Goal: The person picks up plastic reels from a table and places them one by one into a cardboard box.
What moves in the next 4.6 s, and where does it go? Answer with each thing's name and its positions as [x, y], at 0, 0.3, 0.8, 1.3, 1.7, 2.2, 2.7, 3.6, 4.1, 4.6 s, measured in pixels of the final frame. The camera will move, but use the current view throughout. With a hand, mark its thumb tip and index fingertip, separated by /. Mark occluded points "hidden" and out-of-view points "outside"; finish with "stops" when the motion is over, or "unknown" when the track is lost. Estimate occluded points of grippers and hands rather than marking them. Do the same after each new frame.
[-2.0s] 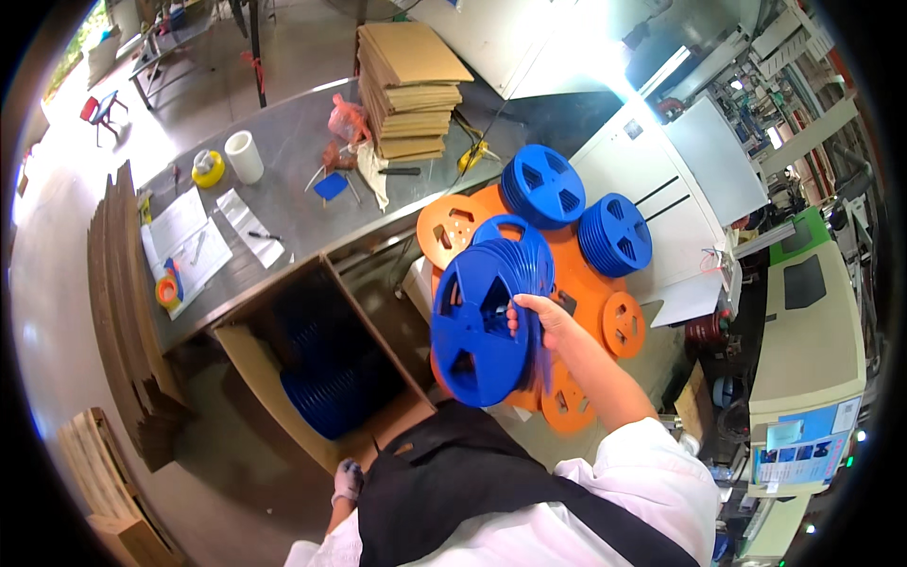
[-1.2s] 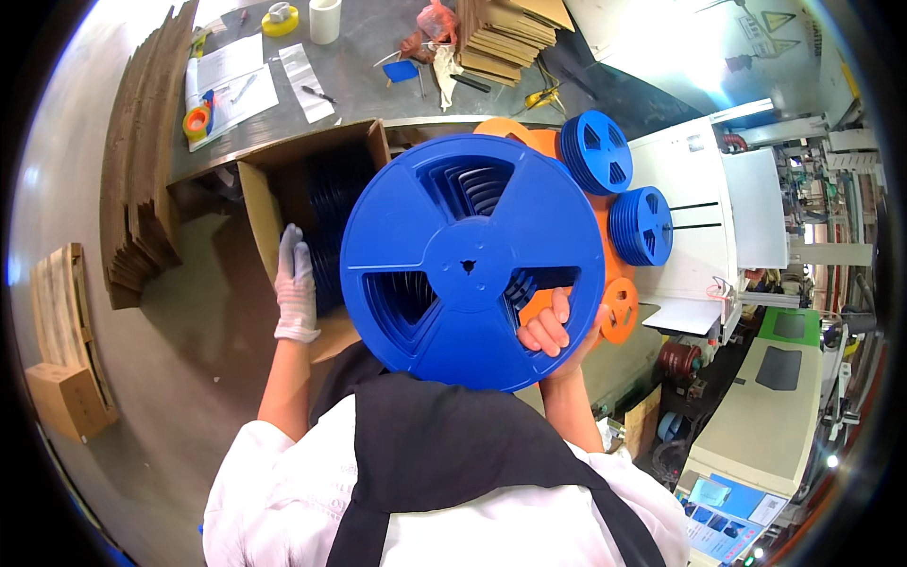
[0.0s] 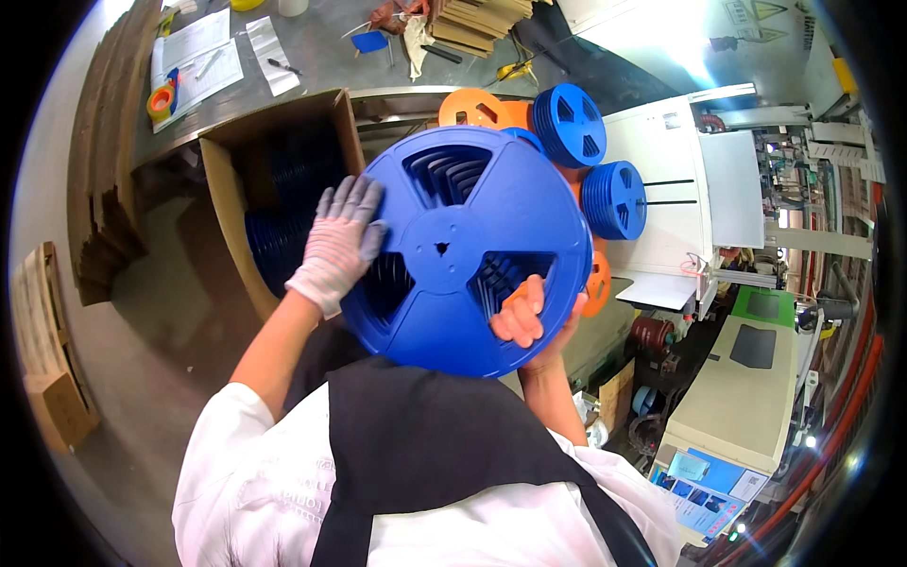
stack of blue plastic reels: [461, 251] [468, 241] [467, 252] [458, 247] [470, 258] [479, 267] [480, 250] [477, 268] [463, 255] [465, 257]
blue plastic reel: [446, 248] [461, 224] [348, 187] [287, 192] [254, 221] [271, 205] hidden hidden hidden hidden
blue plastic reel: hidden hidden [453, 248] [441, 242] [453, 250] [462, 259] [472, 244] [366, 196] [322, 192] [254, 204]
blue plastic reel: hidden hidden hidden hidden hidden hidden hidden [460, 262] [446, 246] [446, 246]
left hand: [380, 242]/[380, 198] [357, 290]/[385, 263] [318, 289]/[320, 268] [254, 286]/[262, 276] [264, 255]/[264, 252] [277, 232]/[272, 231] [343, 269]/[350, 232] [329, 300]/[324, 287] [301, 290]/[295, 274] [272, 241]/[265, 238]
right hand: [594, 297]/[545, 311] [598, 258]/[556, 268] [551, 239]/[517, 239] [537, 258]/[516, 258] [539, 272]/[520, 271] [544, 286]/[528, 283] [583, 302]/[560, 297] [540, 273]/[521, 276] [527, 272]/[514, 273] [526, 277]/[513, 277]

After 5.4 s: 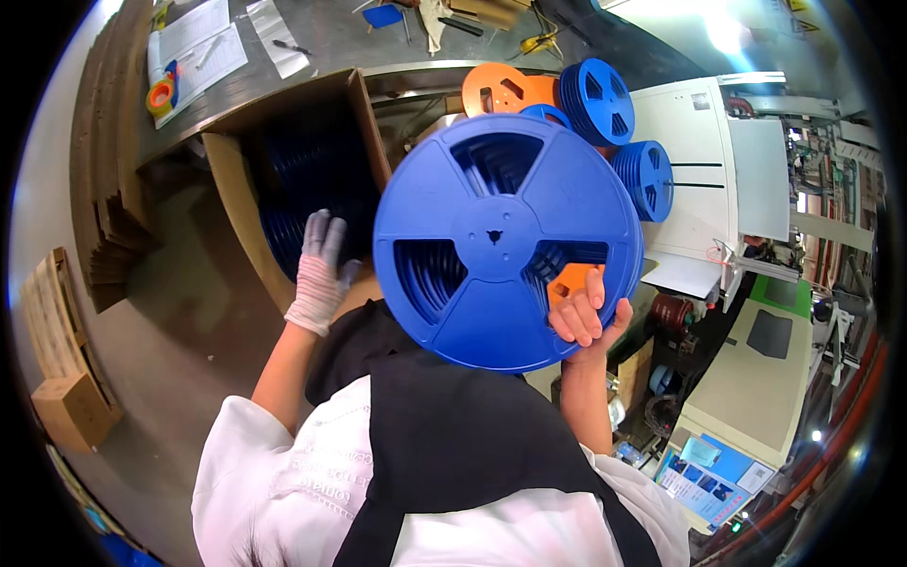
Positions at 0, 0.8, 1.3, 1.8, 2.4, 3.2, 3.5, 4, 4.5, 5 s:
stack of blue plastic reels: [506, 242] [528, 268] [511, 258] [506, 259] [517, 253] [517, 264] [530, 272] [514, 263] [502, 266] [506, 265]
blue plastic reel: [496, 237] [402, 198] [359, 195] [262, 213] [284, 193] hidden hidden hidden hidden hidden
blue plastic reel: hidden [512, 265] [493, 252] [490, 250] [504, 244] [482, 245] [418, 195] [373, 199] [257, 221] [276, 210]
blue plastic reel: hidden hidden hidden hidden hidden hidden [515, 268] [493, 257] stops
left hand: [347, 261]/[344, 226] [370, 313]/[357, 307] [339, 302]/[330, 297] [286, 253]/[282, 243] [316, 250]/[285, 218] [391, 299]/[398, 292] [372, 311]/[368, 301] [340, 308]/[334, 297] [275, 255]/[274, 254] [293, 252]/[274, 231]
right hand: [628, 298]/[601, 302] [587, 261]/[565, 262] [573, 271]/[556, 272] [570, 277]/[555, 277] [604, 290]/[585, 293] [622, 276]/[575, 263] [588, 259]/[559, 251] [567, 269]/[550, 263] [560, 275]/[546, 270] [566, 280]/[552, 276]

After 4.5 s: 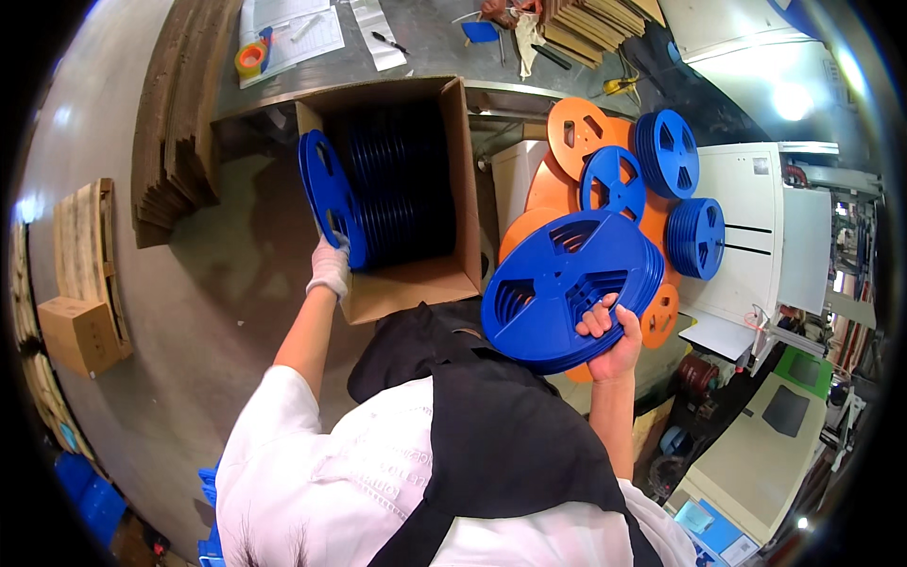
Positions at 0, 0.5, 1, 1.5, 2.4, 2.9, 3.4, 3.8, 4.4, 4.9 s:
stack of blue plastic reels: [571, 289] [575, 289] [579, 260] [598, 282] [579, 283] [571, 281] [572, 273] [572, 250] [567, 263] [556, 273]
blue plastic reel: [330, 200] [350, 195] hidden hidden hidden hidden hidden hidden hidden hidden
blue plastic reel: [560, 279] [563, 279] [577, 253] [569, 266] [406, 197] [336, 189] [343, 178] hidden hidden hidden
blue plastic reel: hidden hidden hidden hidden [567, 276] [560, 272] [561, 266] [564, 245] [559, 255] [541, 266]
left hand: [342, 237]/[341, 236] [358, 239]/[342, 215] [469, 289]/[491, 279] [457, 301]/[476, 287] [380, 266]/[376, 251] [345, 223]/[332, 211] [395, 268]/[389, 237] [462, 282]/[489, 272] [457, 315]/[503, 281] [500, 225]/[499, 188]
right hand: [622, 307]/[610, 300] [627, 313]/[614, 307] [690, 318]/[662, 322] [694, 301]/[647, 264] [649, 293]/[615, 286] [631, 296]/[602, 296] [640, 291]/[610, 282] [690, 304]/[657, 293] [684, 308]/[653, 299] [672, 316]/[637, 315]

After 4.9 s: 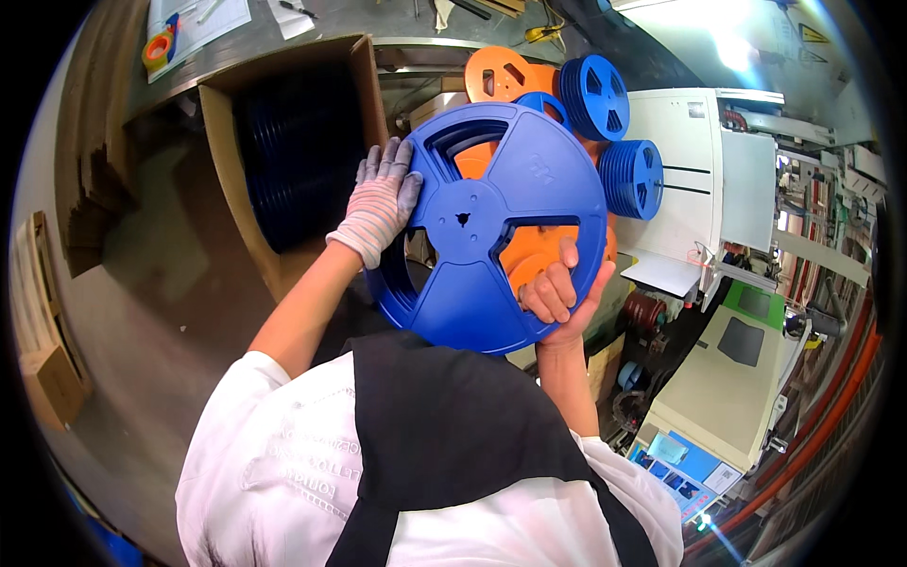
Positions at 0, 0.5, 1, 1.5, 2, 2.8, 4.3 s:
stack of blue plastic reels: [482, 227] [493, 221] [538, 223] [520, 232] [505, 237] [515, 224] [543, 254]
blue plastic reel: [465, 221] [483, 211] [496, 193] [370, 150] [240, 175] [257, 165] hidden
blue plastic reel: hidden hidden hidden [505, 224] [492, 229] [502, 217] [392, 181]
left hand: [417, 183]/[413, 143] [371, 220]/[375, 178] [390, 275]/[407, 252] [318, 256]/[326, 237] [257, 224]/[254, 218] [288, 236]/[260, 206] [350, 290]/[343, 277]
right hand: [613, 261]/[575, 263] [621, 258]/[587, 253] [625, 205]/[577, 189] [588, 223]/[555, 217] [568, 234]/[540, 231] [606, 253]/[566, 242] [588, 233]/[552, 230]

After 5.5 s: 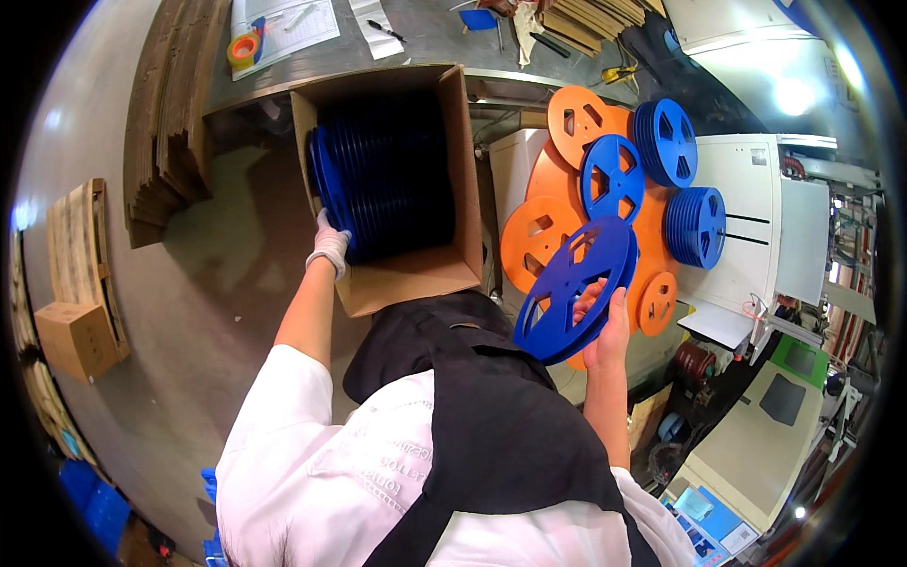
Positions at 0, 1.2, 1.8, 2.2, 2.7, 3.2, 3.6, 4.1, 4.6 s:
blue plastic reel: [574, 289] [501, 227] [502, 195] [434, 205] [397, 193] [315, 198] [316, 188] hidden hidden
left hand: [346, 233]/[325, 212] [527, 260]/[529, 198] [463, 224]/[445, 190] [408, 233]/[476, 227] [376, 208]/[427, 198] [316, 206]/[325, 203] [311, 193]/[321, 191] [389, 315]/[386, 314] [425, 318]/[426, 312]
right hand: [628, 288]/[605, 280] [605, 275]/[588, 266] [620, 236]/[581, 214] [585, 245]/[584, 209] [580, 244]/[569, 231] [498, 263]/[486, 260] [513, 273]/[500, 272] [602, 213]/[617, 207] [570, 210]/[580, 195]

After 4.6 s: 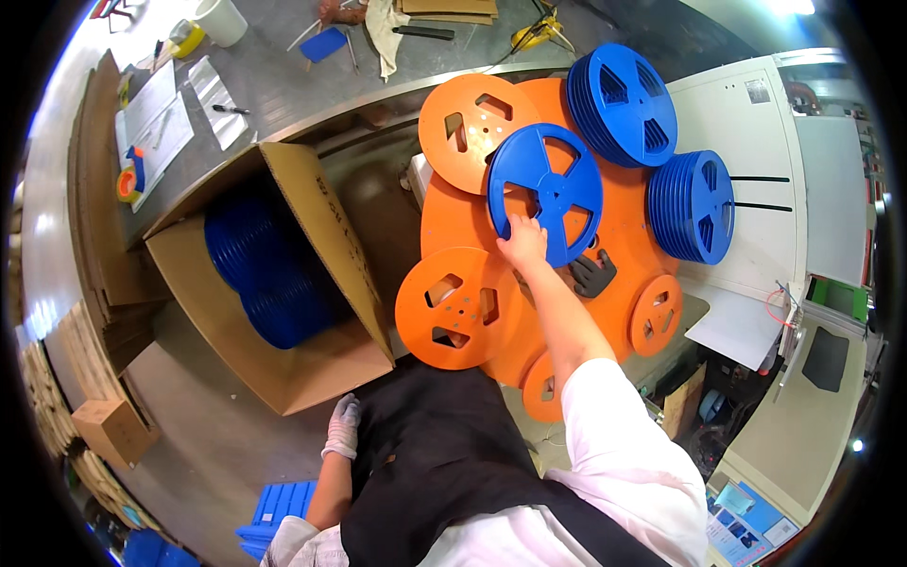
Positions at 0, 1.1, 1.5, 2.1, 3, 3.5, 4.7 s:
blue plastic reel: [547, 194] [251, 413] [278, 385] [196, 395] [187, 389] [217, 330] [255, 323]
left hand: [354, 404]/[357, 395] [316, 432]/[255, 365] [214, 351]/[209, 326] [200, 415]/[227, 395] [173, 418]/[204, 387] [220, 333]/[228, 334] [253, 359]/[236, 354]
right hand: [501, 242]/[513, 217] [418, 434]/[364, 432] [444, 440]/[421, 421] [256, 530]/[208, 488] [359, 387]/[351, 362] [426, 303]/[430, 279] [421, 289]/[424, 262]

